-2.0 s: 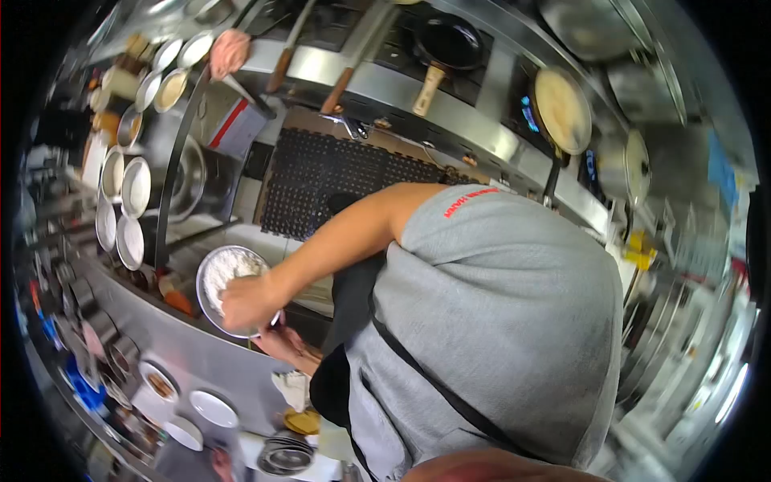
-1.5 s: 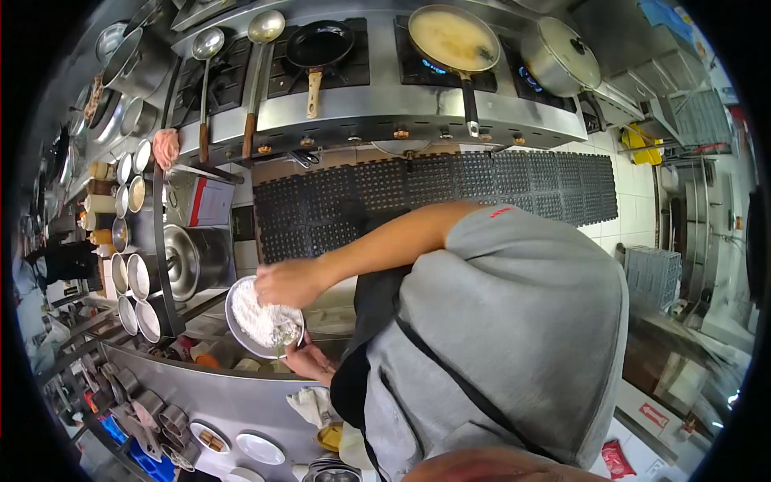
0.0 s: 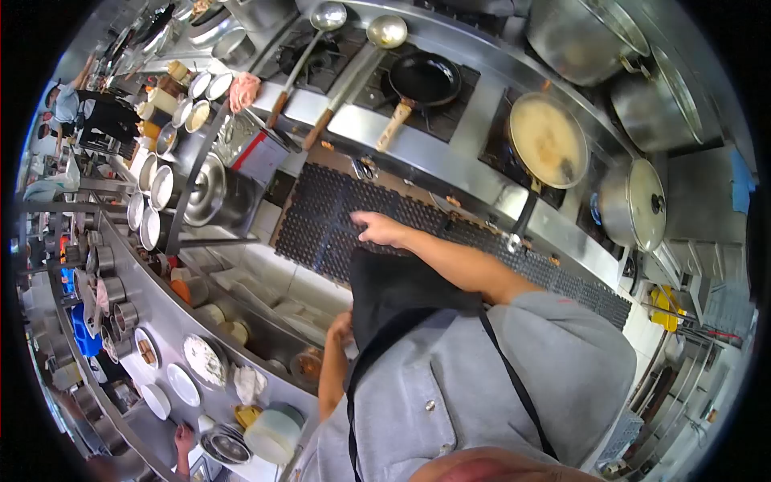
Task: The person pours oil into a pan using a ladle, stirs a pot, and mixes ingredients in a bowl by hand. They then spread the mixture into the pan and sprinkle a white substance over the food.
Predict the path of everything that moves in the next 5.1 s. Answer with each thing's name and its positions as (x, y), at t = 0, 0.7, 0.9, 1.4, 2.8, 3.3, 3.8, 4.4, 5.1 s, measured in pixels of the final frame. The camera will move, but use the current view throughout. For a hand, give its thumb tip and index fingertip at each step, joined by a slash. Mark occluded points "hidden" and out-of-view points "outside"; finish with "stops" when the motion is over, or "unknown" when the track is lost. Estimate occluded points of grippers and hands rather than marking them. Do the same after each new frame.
steel ladle with light wooden handle: (300, 61) (308, 60) (288, 56) outside outside stops
steel ladle with dark wooden handle: (352, 80) (355, 82) (355, 81) (355, 85) (399, 29) (494, 13) (498, 7) (525, 9) (506, 76)
left hand: (349, 297)/(358, 306) (284, 110)/(283, 112) (251, 111)/(248, 110) outside (274, 169)/(278, 176) (287, 202)/(293, 210) (276, 211)/(285, 218) (279, 211)/(287, 219) (292, 229)/(298, 236)
right hand: (356, 230)/(351, 219) (322, 121)/(323, 135) (310, 122)/(311, 132) (308, 124)/(306, 135) (377, 40)/(376, 40) (481, 22)/(488, 27) outside/(500, 1) outside/(529, 6) (539, 91)/(518, 92)

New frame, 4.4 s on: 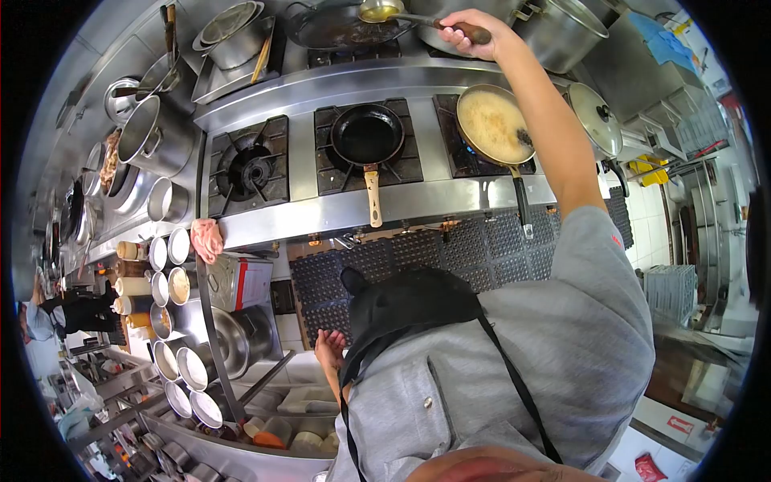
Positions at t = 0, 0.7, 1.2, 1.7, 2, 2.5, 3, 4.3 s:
steel ladle with dark wooden handle: (423, 20) (457, 107) (444, 172) (432, 180) (433, 188) (454, 189) (431, 193) (427, 200)
left hand: (317, 327)/(326, 327) (339, 335)/(346, 336) (330, 338)/(338, 339) (326, 348)/(334, 350) (325, 355)/(332, 356) (327, 352)/(334, 355) (330, 349)/(337, 352) (339, 344)/(344, 346)
right hand: (442, 19)/(445, 26) (509, 117)/(488, 124) (476, 201)/(480, 199) (458, 225)/(457, 212) (457, 228)/(457, 219) (478, 227)/(478, 223) (451, 233)/(452, 225) (454, 243)/(449, 234)

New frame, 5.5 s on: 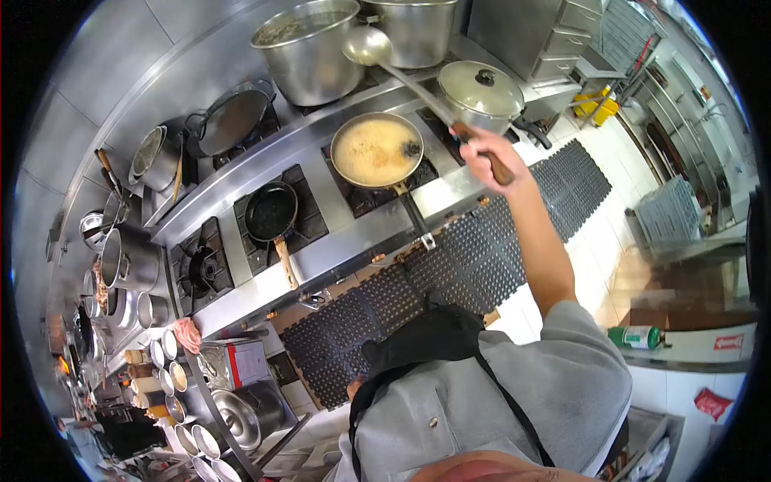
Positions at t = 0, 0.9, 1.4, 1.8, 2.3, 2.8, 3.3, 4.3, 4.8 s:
steel ladle with dark wooden handle: (431, 101) hidden hidden (336, 13) (346, 6) (362, 28) (441, 107) (463, 152) (449, 163)

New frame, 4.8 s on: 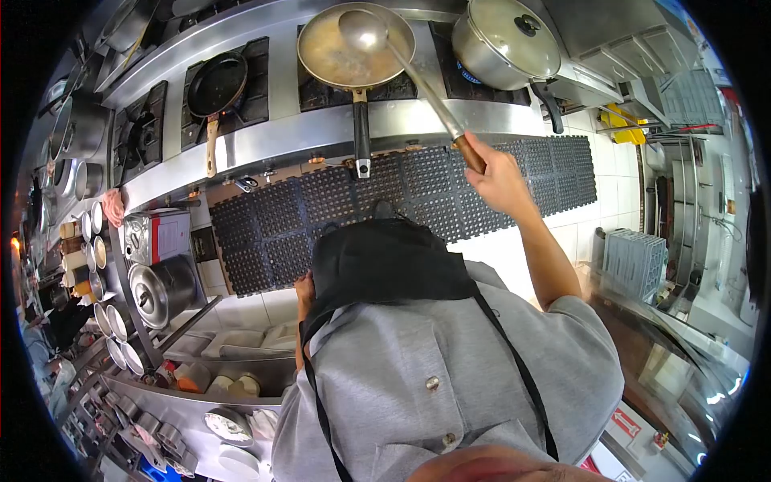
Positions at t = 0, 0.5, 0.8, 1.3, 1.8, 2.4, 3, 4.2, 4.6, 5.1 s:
steel ladle with dark wooden handle: (424, 90) (410, 105) (438, 92) (390, 111) (432, 91) (391, 114) (425, 84) (403, 76) (395, 96) (391, 97)
left hand: (310, 266)/(308, 275) (305, 264)/(308, 275) (311, 266)/(310, 269) (310, 267)/(309, 273) (227, 212)/(225, 187) (484, 335)/(486, 301) (424, 277)/(428, 250) (312, 277)/(312, 280) (306, 199)/(310, 205) (309, 158)/(316, 155)
right hand: (474, 167)/(472, 129) (456, 168)/(445, 138) (468, 165)/(469, 128) (436, 172)/(431, 139) (462, 156)/(460, 122) (431, 174)/(427, 140) (453, 157)/(458, 119) (449, 145)/(446, 113) (429, 162)/(436, 125) (525, 218)/(524, 213)

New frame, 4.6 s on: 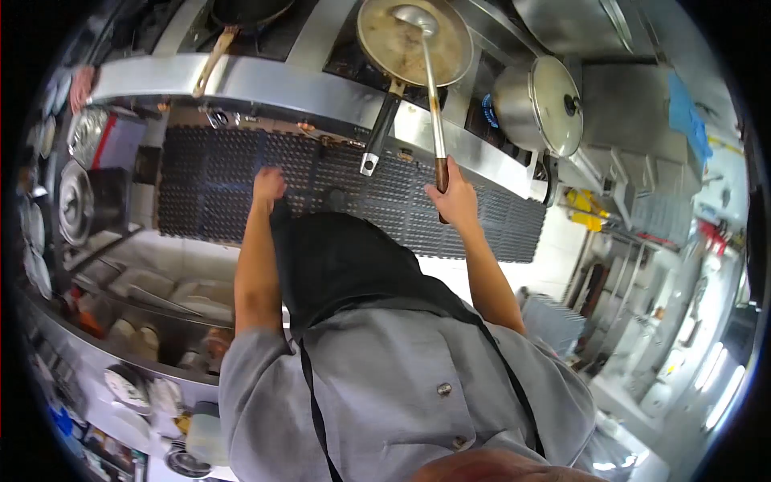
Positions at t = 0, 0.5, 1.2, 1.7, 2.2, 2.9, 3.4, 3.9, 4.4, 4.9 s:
metal mixing bowl with floured ingredients: (128, 387) (128, 387) (128, 387) (128, 387) (128, 387) (128, 387) (135, 393) (252, 371) (308, 407) (307, 421)
brass stove knob: (306, 125) (301, 132) (292, 133) (292, 133) (409, 312) stops
left hand: (279, 163)/(280, 171) (300, 120)/(308, 121) (301, 121)/(307, 119) (301, 120)/(307, 119) (285, 181)/(276, 185) (144, 389)/(145, 379) (155, 395)/(151, 407) (279, 372)/(256, 380) (328, 405)/(311, 412) (321, 419)/(301, 426)
right hand: (430, 184)/(453, 153) (483, 265)/(481, 259) (448, 264)/(452, 251) (441, 266)/(445, 252) (419, 249)/(416, 236) (312, 234)/(304, 224) (170, 326)/(153, 316) (272, 361)/(233, 372) (318, 403)/(291, 415) (315, 413)/(299, 422)

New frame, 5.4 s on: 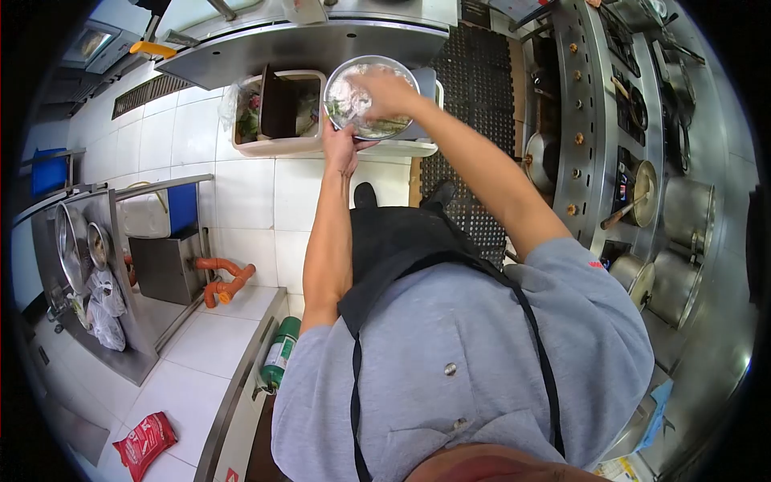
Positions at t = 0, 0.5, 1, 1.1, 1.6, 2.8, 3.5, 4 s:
metal mixing bowl with floured ingredients: (371, 98) (379, 100) (377, 101) (377, 97) (377, 91) (379, 89) (387, 93) (393, 98)
left hand: (356, 125)/(338, 97) (365, 126)/(347, 95) (357, 125)/(344, 98) (359, 121)/(343, 92) (356, 117)/(338, 85) (370, 118)/(341, 89) (371, 122)/(354, 89) (371, 124)/(362, 94)
right hand: (367, 113)/(351, 70) (367, 110)/(358, 84) (352, 115)/(349, 84) (361, 103)/(357, 74) (358, 109)/(346, 70) (367, 92)/(381, 62) (394, 90)/(391, 57) (387, 97)/(384, 73)

